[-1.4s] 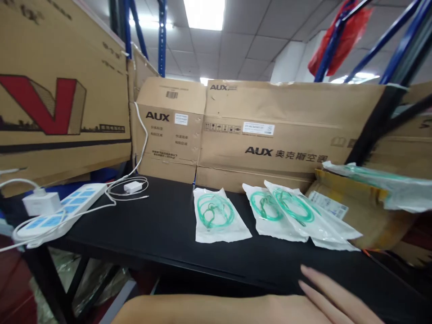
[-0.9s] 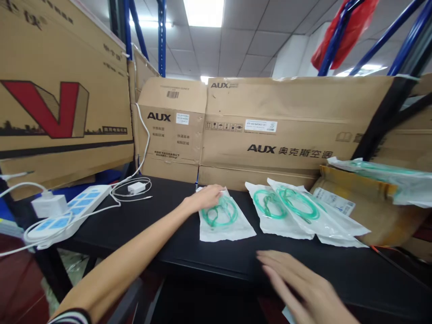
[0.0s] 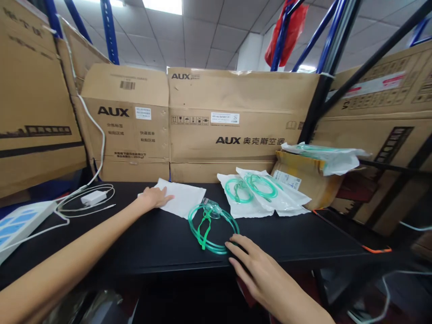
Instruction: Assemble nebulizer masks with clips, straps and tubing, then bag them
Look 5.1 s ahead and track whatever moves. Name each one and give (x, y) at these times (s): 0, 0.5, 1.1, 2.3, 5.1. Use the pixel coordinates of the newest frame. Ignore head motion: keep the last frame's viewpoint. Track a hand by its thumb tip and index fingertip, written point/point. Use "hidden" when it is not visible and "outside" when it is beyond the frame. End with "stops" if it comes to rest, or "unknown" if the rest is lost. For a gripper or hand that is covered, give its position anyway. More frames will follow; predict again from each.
white packaging pouch: (177, 197) (188, 191) (198, 188) stops
coiled green tubing: (213, 229) (217, 235) (200, 229) (190, 232) (155, 212)
clear green nebulizer mask: (212, 211) (218, 216) (210, 213) (205, 247) (231, 226)
green elastic strap: (204, 229) (204, 234) (201, 215) (193, 223) (225, 235)
left hand: (170, 200)/(167, 194) (193, 196)/(191, 190) (203, 215)/(198, 220) (193, 249)/(193, 245) (145, 223)/(153, 224)
right hand: (234, 259)/(222, 245) (237, 267)/(219, 256) (231, 235)/(209, 227) (208, 242)/(198, 236) (228, 224)/(226, 214)

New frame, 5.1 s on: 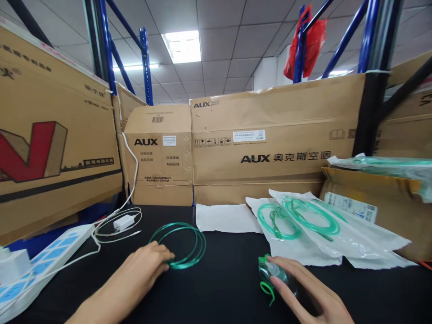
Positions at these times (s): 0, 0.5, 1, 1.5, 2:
coiled green tubing: (178, 246) (176, 217) (175, 216) (171, 217) (171, 217)
clear green nebulizer mask: (274, 274) (273, 276) (272, 278) (261, 280) (254, 298)
green elastic strap: (267, 288) (265, 289) (262, 291) (251, 283) (233, 280)
left hand: (166, 261)/(175, 262) (200, 231)/(206, 223) (194, 228)/(195, 218) (212, 253)/(218, 248) (233, 285)/(227, 261)

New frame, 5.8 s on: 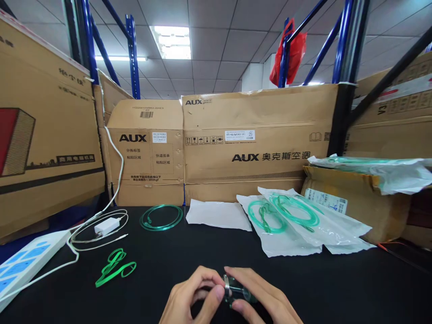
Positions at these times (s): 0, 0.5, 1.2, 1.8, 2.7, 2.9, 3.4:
clear green nebulizer mask: (236, 290) (233, 293) (231, 300) (237, 294) (235, 294) (233, 290) (239, 295)
right hand: (235, 301)/(224, 270) (239, 302)/(224, 268) (235, 306)/(220, 282) (238, 292)/(225, 280) (240, 296)/(223, 277) (238, 296)/(223, 268) (237, 310)/(222, 274)

